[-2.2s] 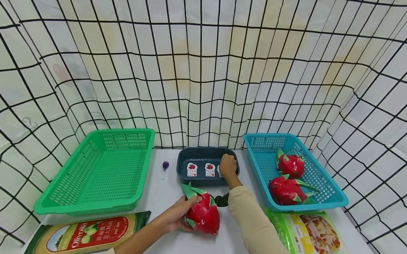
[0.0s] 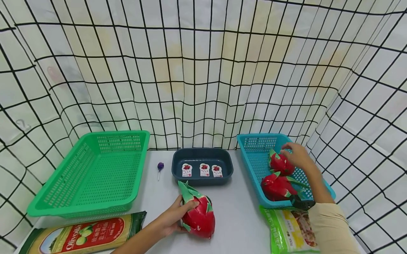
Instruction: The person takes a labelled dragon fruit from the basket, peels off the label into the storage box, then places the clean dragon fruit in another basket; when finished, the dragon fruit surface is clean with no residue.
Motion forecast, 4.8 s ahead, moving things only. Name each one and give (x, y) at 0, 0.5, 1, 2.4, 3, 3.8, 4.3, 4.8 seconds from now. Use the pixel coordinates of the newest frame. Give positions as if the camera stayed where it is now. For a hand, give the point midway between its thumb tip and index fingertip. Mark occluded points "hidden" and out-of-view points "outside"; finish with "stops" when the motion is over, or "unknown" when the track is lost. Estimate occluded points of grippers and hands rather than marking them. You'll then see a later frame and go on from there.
red dragon fruit with green leaves: (198, 215) (196, 215) (217, 203) (267, 160) (266, 162) (262, 163) stops
left hand: (185, 198) (184, 198) (206, 189) (257, 145) (258, 150) (253, 150) (252, 149) (251, 147)
right hand: (273, 149) (303, 165) (305, 166) stops

